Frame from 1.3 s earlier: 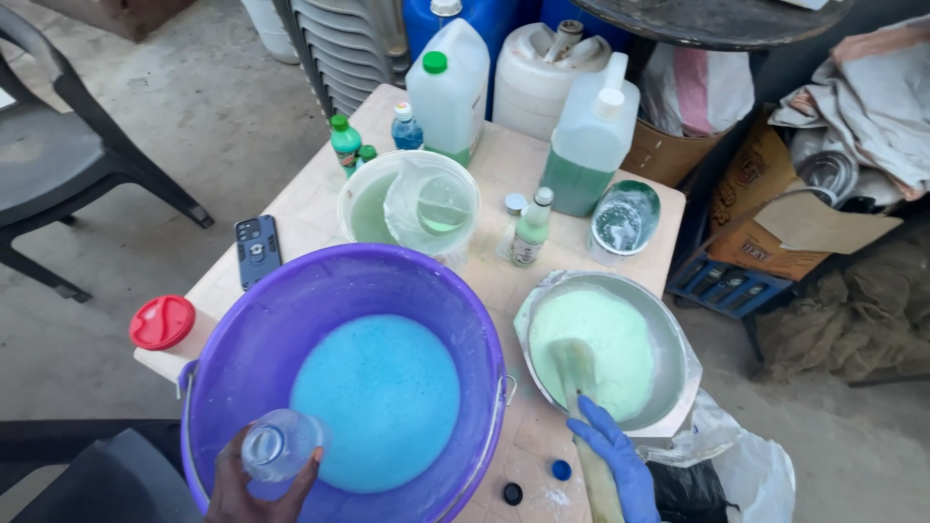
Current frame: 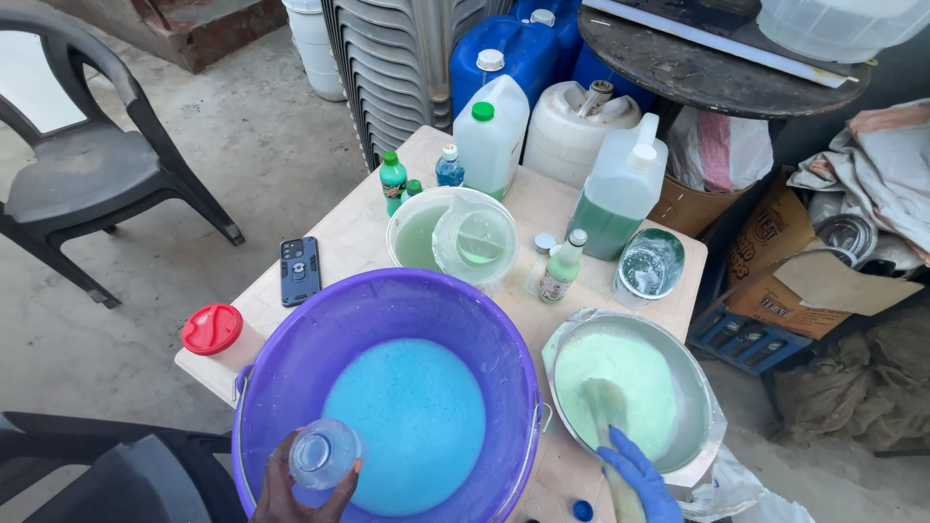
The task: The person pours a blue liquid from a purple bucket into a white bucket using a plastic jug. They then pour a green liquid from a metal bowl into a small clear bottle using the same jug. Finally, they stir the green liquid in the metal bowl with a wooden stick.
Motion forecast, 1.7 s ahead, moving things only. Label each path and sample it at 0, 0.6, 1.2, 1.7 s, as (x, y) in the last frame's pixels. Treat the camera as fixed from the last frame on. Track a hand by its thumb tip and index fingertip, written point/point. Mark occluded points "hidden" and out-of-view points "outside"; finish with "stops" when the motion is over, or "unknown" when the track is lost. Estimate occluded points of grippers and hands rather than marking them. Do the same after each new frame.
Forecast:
wooden stirring stick: (613, 459) (611, 440) (629, 465) (624, 461)
right hand: (613, 461)/(603, 441) (602, 432)/(599, 409) (626, 468)/(612, 442) (618, 441)/(603, 424)

